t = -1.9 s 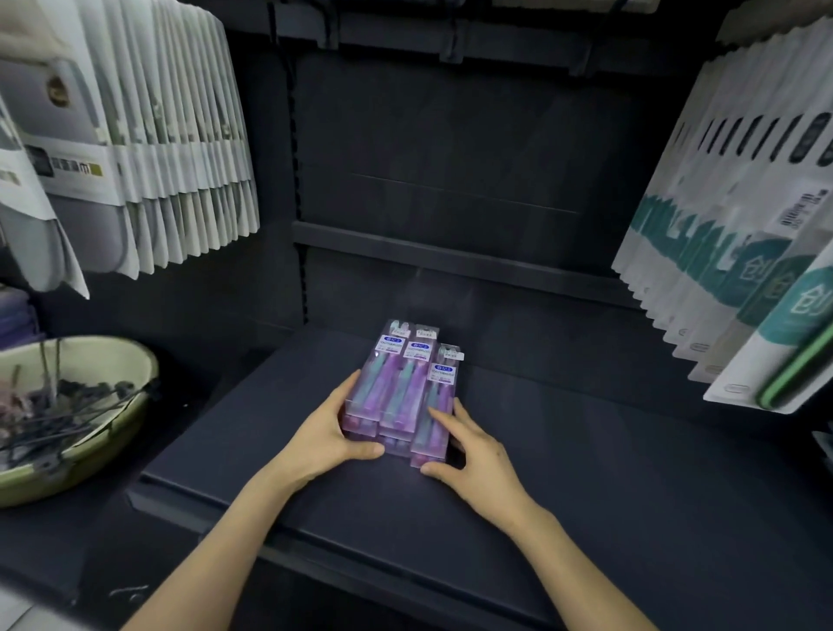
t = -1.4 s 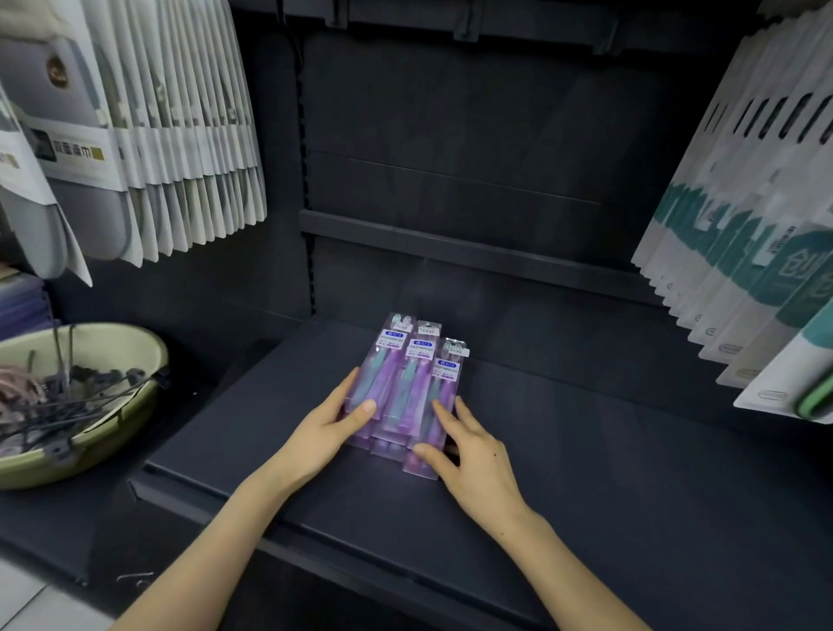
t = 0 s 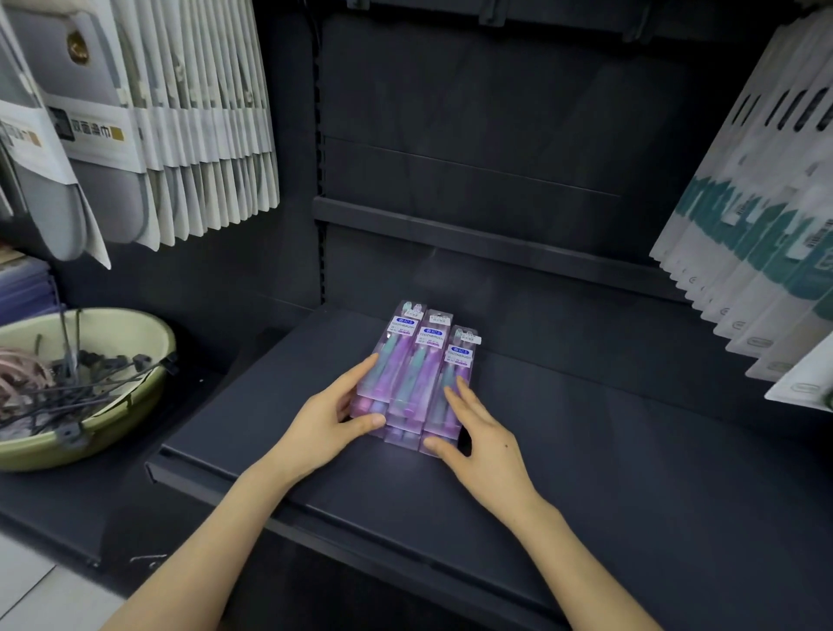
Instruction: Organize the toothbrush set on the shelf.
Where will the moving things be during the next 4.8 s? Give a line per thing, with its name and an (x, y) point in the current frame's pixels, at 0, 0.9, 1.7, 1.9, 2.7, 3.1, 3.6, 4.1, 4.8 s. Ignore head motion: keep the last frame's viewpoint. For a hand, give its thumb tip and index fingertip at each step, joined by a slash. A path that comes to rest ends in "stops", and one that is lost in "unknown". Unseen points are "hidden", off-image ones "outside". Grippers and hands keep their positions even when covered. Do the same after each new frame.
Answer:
stack of lavender five-packs of dark toothbrushes: hidden hidden outside outside outside outside outside (793, 495) (784, 487)
left hand: (387, 417)/(378, 353) (387, 420)/(383, 367) outside outside outside outside outside (778, 444)/(693, 416) (710, 390)/(649, 408)
right hand: (423, 437)/(444, 375) (425, 441)/(444, 382) outside outside outside outside outside outside outside

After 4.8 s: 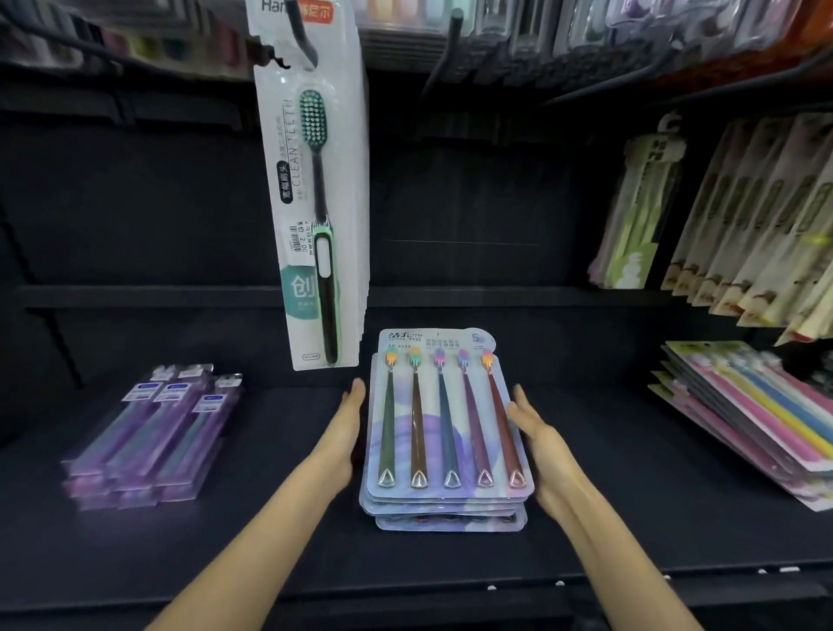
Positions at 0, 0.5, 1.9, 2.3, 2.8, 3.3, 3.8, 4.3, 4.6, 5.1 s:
stack of lavender five-packs of dark toothbrushes: (442, 423) (409, 419) (359, 416) (360, 414) (366, 408) (369, 408) (374, 405) (371, 403) stops
left hand: (366, 369)/(368, 395) (334, 413)/(373, 434) (269, 376)/(271, 370) (299, 506)/(260, 426) (304, 512)/(255, 439) (313, 517)/(278, 445) (296, 517)/(283, 457) (303, 511)/(281, 445) (294, 471)/(272, 422) (302, 472)/(277, 420)
right hand: (502, 402)/(507, 383) (459, 422)/(445, 407) (392, 419)/(413, 384) (370, 510)/(392, 438) (387, 501)/(403, 443) (398, 491)/(410, 440) (399, 500)/(406, 458) (393, 497)/(402, 448) (399, 477)/(407, 423) (398, 473)/(406, 423)

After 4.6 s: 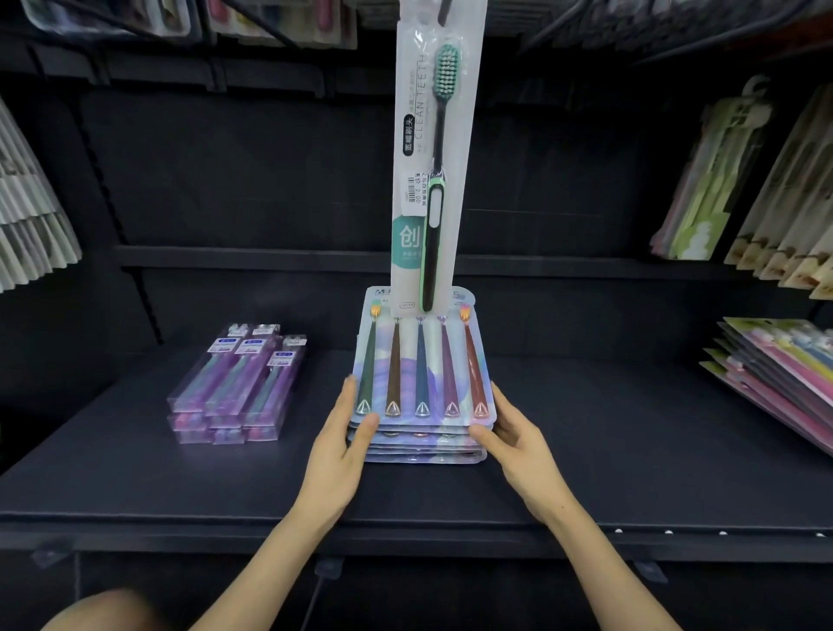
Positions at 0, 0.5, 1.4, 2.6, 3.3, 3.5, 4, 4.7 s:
stack of lavender five-packs of dark toothbrushes: (422, 371) (419, 371) (489, 368) stops
stack of white five-packs of bright toothbrushes: (781, 375) (781, 375) (781, 375) (832, 389) outside outside (794, 421) (652, 419)
left hand: (376, 414)/(352, 371) (384, 415)/(356, 370) (417, 395)/(405, 369) (827, 369)/(771, 366) outside/(782, 364) outside/(786, 366) (768, 386)/(690, 380) (570, 372)/(555, 373)
right hand: (469, 427)/(476, 379) (468, 423)/(473, 379) (571, 408)/(571, 384) outside outside outside outside/(802, 432) (740, 388)/(698, 390)

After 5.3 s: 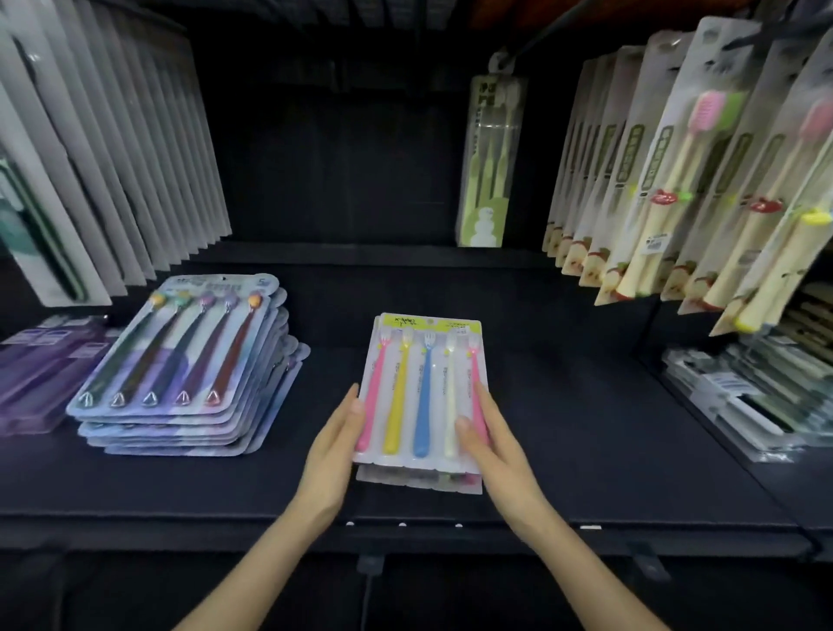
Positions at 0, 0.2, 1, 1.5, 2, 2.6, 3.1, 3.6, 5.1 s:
stack of white five-packs of bright toothbrushes: (423, 397) (423, 390) (405, 373) (388, 361) (391, 369) (392, 371) (393, 372) (395, 374) (377, 367)
left hand: (361, 396)/(369, 377) (354, 379)/(379, 417) (376, 441)/(359, 387) (365, 439)/(354, 400) (372, 454)/(353, 406) (381, 457)/(342, 419) (332, 438)/(322, 397) (351, 322)/(375, 341) (377, 360)/(379, 338)
right hand: (458, 414)/(467, 374) (461, 392)/(470, 360) (435, 448)/(453, 384) (421, 449)/(433, 394) (429, 461)/(456, 407) (429, 462)/(442, 418) (468, 452)/(463, 409) (456, 342)/(425, 358) (419, 357)/(411, 345)

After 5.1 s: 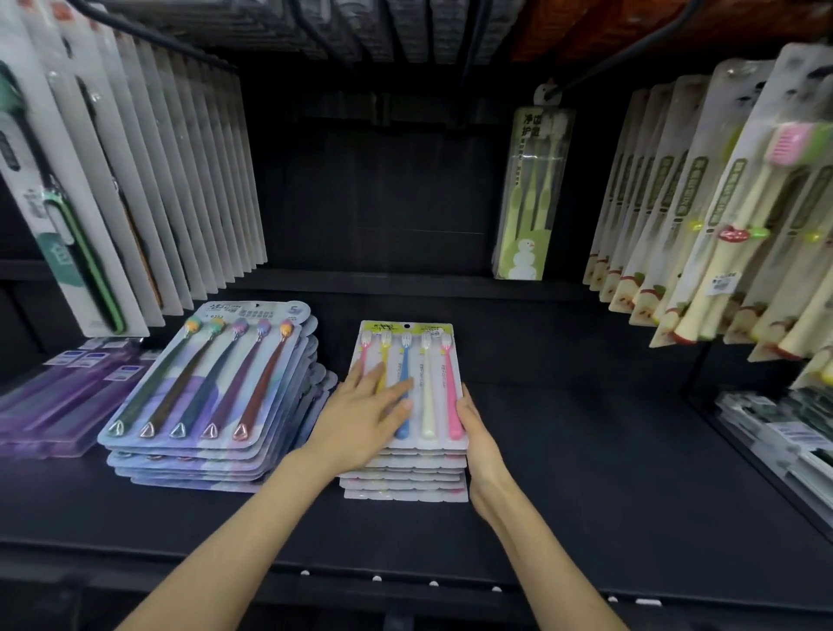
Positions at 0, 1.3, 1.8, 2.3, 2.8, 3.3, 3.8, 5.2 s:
stack of white five-packs of bright toothbrushes: (407, 401) (343, 399) stops
clear boxes of white, black and green toothbrushes: (787, 455) (787, 455) (783, 438) (743, 436) (607, 443) (540, 438) (570, 438) (600, 504)
clear box of two pale blue and white toothbrushes: hidden hidden (823, 453) (823, 453) (823, 453) (823, 453) (790, 439) (606, 434)
left hand: (410, 397)/(411, 372) (752, 491)/(736, 456) (762, 452)/(741, 439) (755, 437)/(735, 424) (595, 449)/(607, 449) (546, 430)/(540, 436) (614, 451)/(561, 433) (590, 424)/(608, 432)
right hand: (454, 395)/(444, 380) (823, 480)/outside (795, 479)/outside (756, 472)/(793, 441) (606, 496)/(610, 436) (593, 463)/(581, 430) (806, 468)/outside (623, 435)/(599, 428)

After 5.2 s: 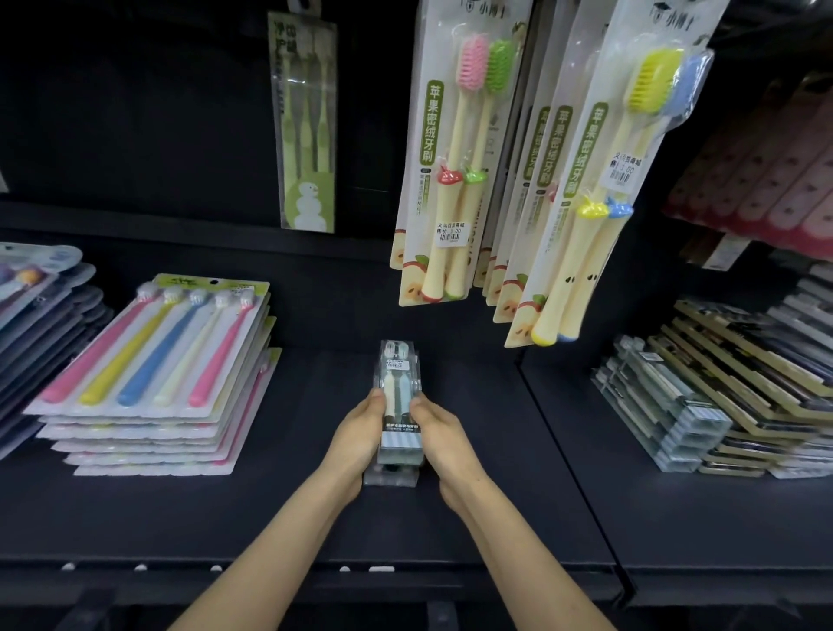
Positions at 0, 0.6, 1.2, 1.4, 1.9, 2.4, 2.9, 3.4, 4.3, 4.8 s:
clear boxes of white, black and green toothbrushes: (391, 471) (389, 431) (400, 412) (349, 397) (308, 386) (305, 377) (305, 395) stops
clear box of two pale blue and white toothbrushes: (400, 401) (424, 409) (472, 425) (472, 425) (472, 425) (472, 425) (471, 415) (455, 409) (458, 406) (459, 431)
bunch of clear pale blue twin-toothbrush boxes: (672, 389) (672, 389) (672, 389) (672, 389) (672, 389) (672, 389) (663, 385) (656, 390) (641, 382) (498, 396)
left hand: (382, 390)/(407, 398) (390, 428)/(395, 402) (384, 429)/(384, 426) (336, 435)/(357, 414) (285, 414)/(289, 381) (313, 404)/(308, 362) (525, 458)/(495, 413) (494, 450)/(474, 410) (504, 447)/(476, 408) (461, 435)/(442, 408)
right hand: (405, 401)/(387, 394) (408, 421)/(408, 416) (416, 417)/(414, 392) (359, 417)/(347, 378) (321, 411)/(308, 375) (416, 420)/(415, 393) (670, 431)/(718, 415) (649, 432)/(700, 415) (655, 422)/(693, 395) (509, 429)/(546, 396)

